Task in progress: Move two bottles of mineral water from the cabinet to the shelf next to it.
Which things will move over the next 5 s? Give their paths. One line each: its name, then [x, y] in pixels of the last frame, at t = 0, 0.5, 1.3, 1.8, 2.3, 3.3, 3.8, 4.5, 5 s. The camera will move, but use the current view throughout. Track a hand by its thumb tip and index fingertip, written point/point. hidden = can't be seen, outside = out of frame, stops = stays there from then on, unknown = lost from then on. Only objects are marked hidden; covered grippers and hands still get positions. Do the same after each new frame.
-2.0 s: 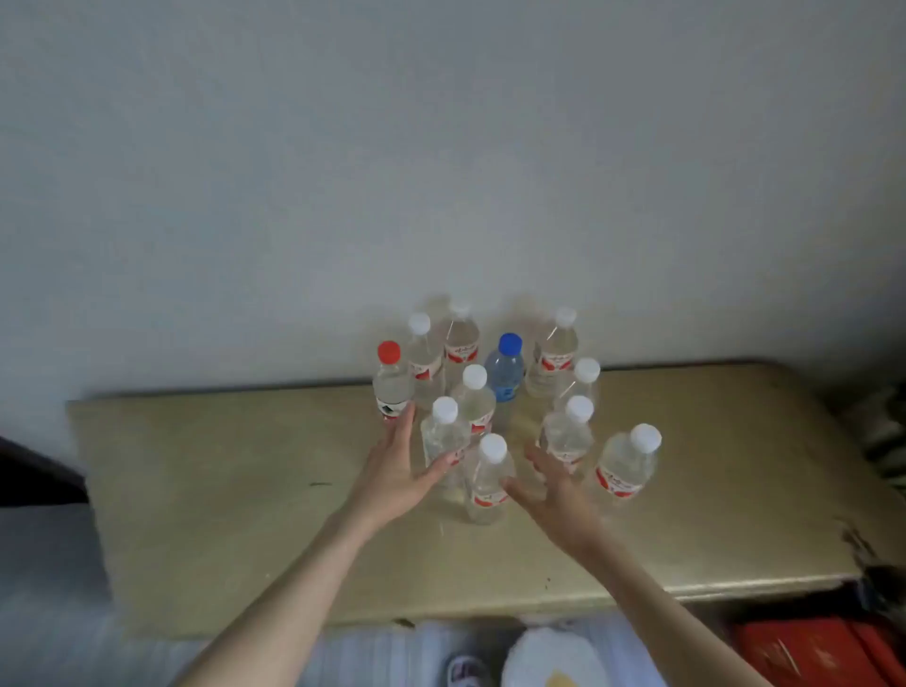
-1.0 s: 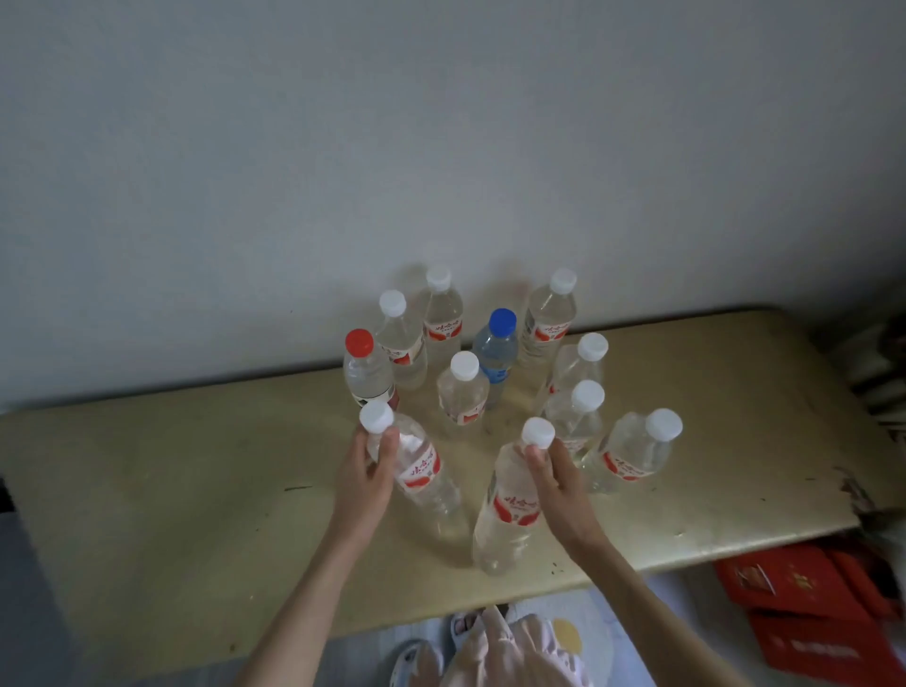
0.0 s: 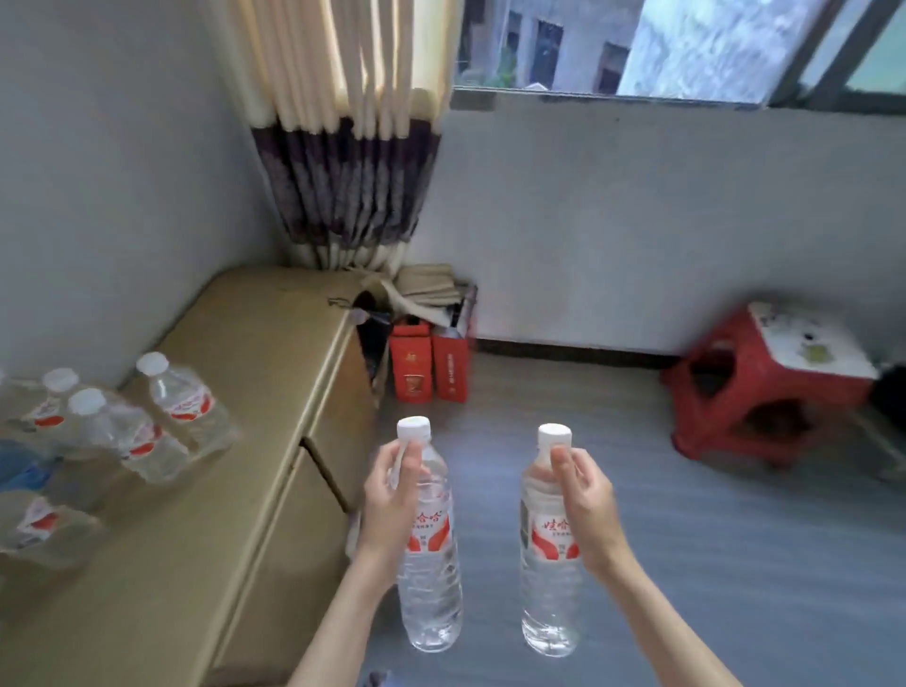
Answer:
white-capped water bottle with red label: [428, 535] outside outside outside outside hidden hidden hidden hidden
white-capped water bottle with red label: [551, 541] outside outside outside outside hidden hidden hidden hidden
left hand: [418, 443]/[428, 450] outside outside outside outside unknown
right hand: [551, 448]/[539, 466] outside outside outside outside unknown

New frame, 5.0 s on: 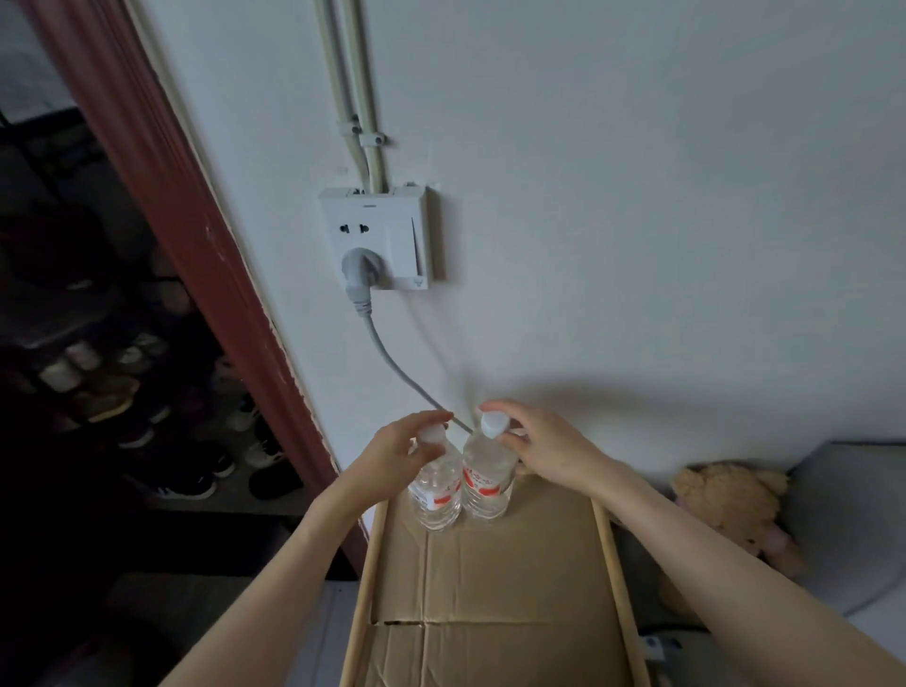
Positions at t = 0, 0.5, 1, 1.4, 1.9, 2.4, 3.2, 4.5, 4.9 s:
white-capped water bottle with red label: [435, 482] [432, 483] [431, 487] [444, 467] [442, 459] [441, 452] [442, 451] [448, 459] [448, 459]
white-capped water bottle with red label: [488, 472] [491, 472] [494, 476] [490, 467] [490, 458] [494, 454] stops
left hand: [441, 445]/[454, 412] [434, 442]/[442, 410] [433, 446]/[434, 409] [449, 421]/[445, 401] [443, 438]/[427, 408] [439, 495]/[422, 452] [449, 492]/[431, 465] [368, 627]/[343, 572] outside
right hand: [493, 430]/[478, 403] [489, 432]/[490, 411] [492, 436]/[492, 413] [485, 424]/[493, 407] [479, 449]/[498, 388] [475, 492]/[493, 458] [476, 491]/[494, 456] [451, 599]/[459, 528] outside

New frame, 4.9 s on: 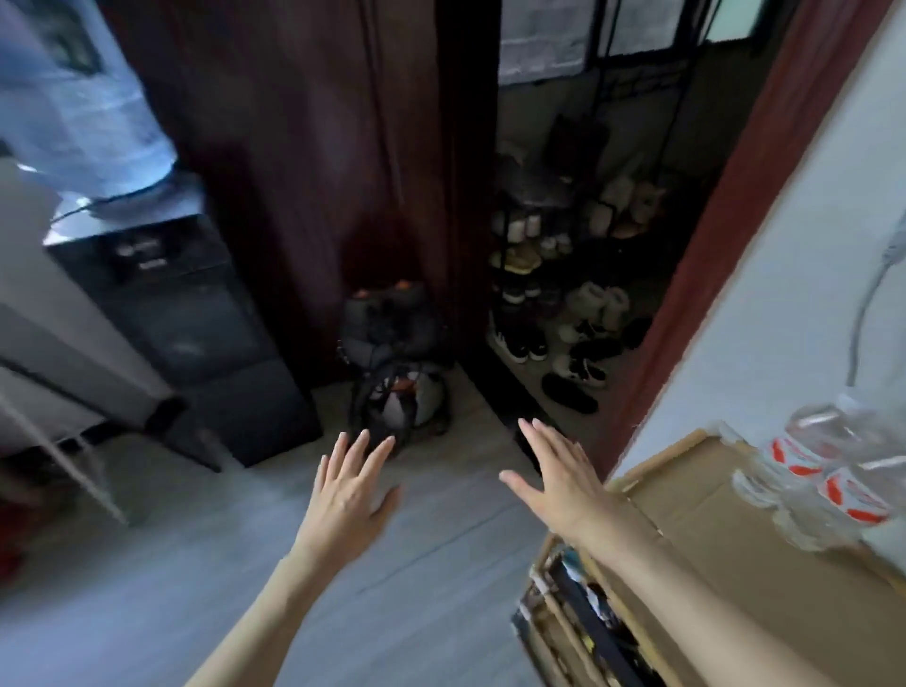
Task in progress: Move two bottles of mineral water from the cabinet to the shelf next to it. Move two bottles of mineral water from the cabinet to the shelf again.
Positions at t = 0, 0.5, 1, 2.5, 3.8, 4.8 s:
left hand: [398, 486]/[387, 444] outside unknown
right hand: [501, 468]/[520, 411] outside outside unknown

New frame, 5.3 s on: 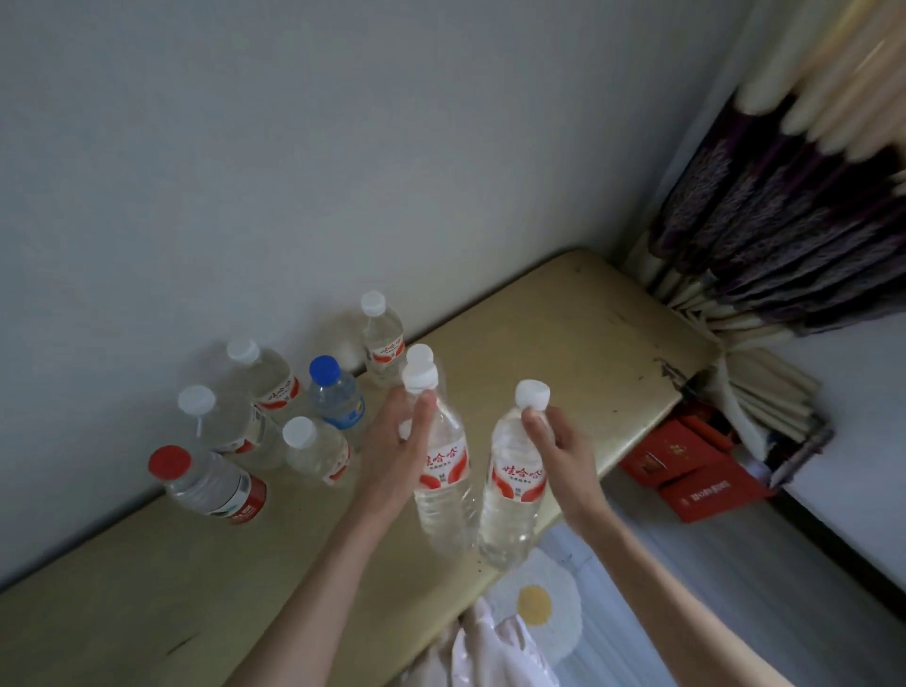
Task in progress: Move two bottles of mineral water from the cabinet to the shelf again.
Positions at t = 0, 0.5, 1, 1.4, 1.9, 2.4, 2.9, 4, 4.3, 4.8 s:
white-capped water bottle with red label: [439, 462] [514, 671] outside hidden hidden hidden hidden hidden hidden hidden
white-capped water bottle with red label: [515, 475] outside outside hidden hidden hidden hidden hidden hidden hidden
left hand: [432, 392]/[438, 381] [570, 621]/[564, 606] unknown
right hand: [525, 414]/[514, 416] outside unknown

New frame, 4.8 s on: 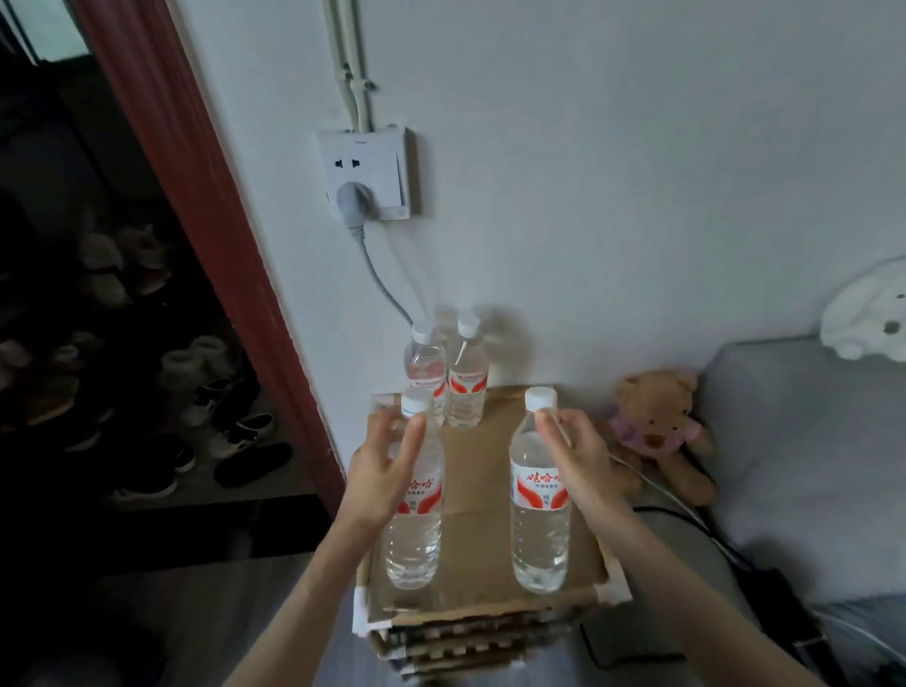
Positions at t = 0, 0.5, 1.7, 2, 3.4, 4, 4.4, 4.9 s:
white-capped water bottle with red label: [415, 493] [432, 412] [446, 416] [449, 419] [441, 405] [433, 414] [437, 407] [437, 407]
white-capped water bottle with red label: [539, 492] [513, 386] [526, 381] [528, 381] [512, 364] stops
left hand: [420, 417]/[421, 418] [430, 368]/[428, 364] [443, 384]/[453, 356] [455, 385]/[440, 360] [442, 391]/[421, 358] [449, 438]/[426, 406] [445, 427]/[422, 404] [400, 372]/[420, 389]
right hand: [539, 412]/[541, 417] [512, 351]/[528, 346] [526, 353]/[518, 328] [520, 350]/[529, 333] [508, 344]/[511, 310] [501, 405]/[518, 378] [509, 397]/[518, 381] [516, 378]/[515, 380]

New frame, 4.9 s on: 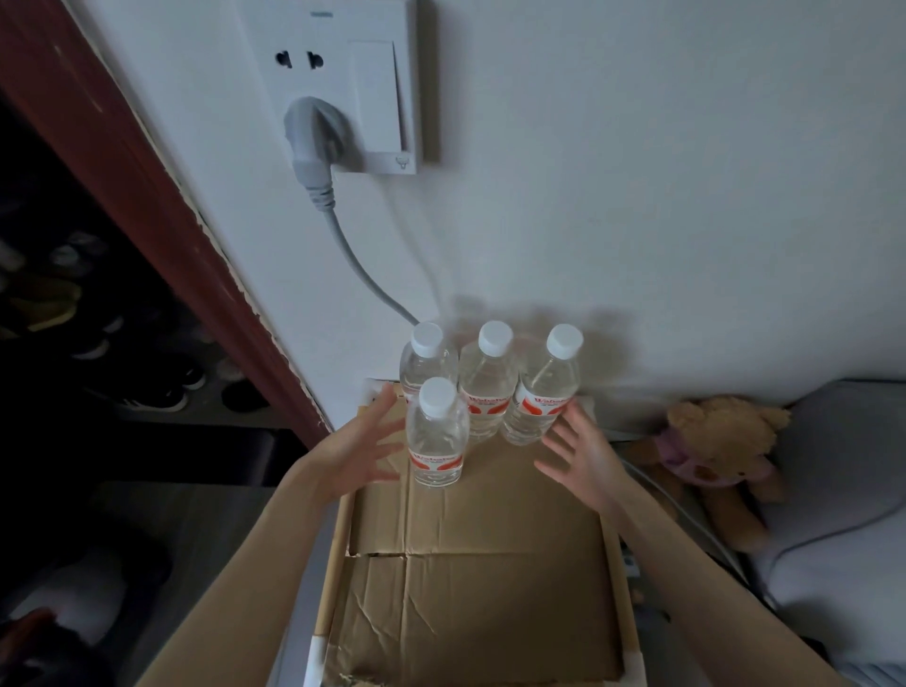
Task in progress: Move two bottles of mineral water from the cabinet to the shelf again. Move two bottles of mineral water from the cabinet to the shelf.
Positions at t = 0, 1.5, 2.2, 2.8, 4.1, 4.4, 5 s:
left hand: [393, 384]/[423, 394] [440, 426]/[432, 403] [416, 423]/[447, 424] [424, 427]/[450, 426] outside unknown
right hand: [550, 409]/[548, 394] [573, 398]/[557, 395] [573, 401]/[560, 398] [488, 461]/[485, 442] [421, 673]/[389, 581] outside unknown

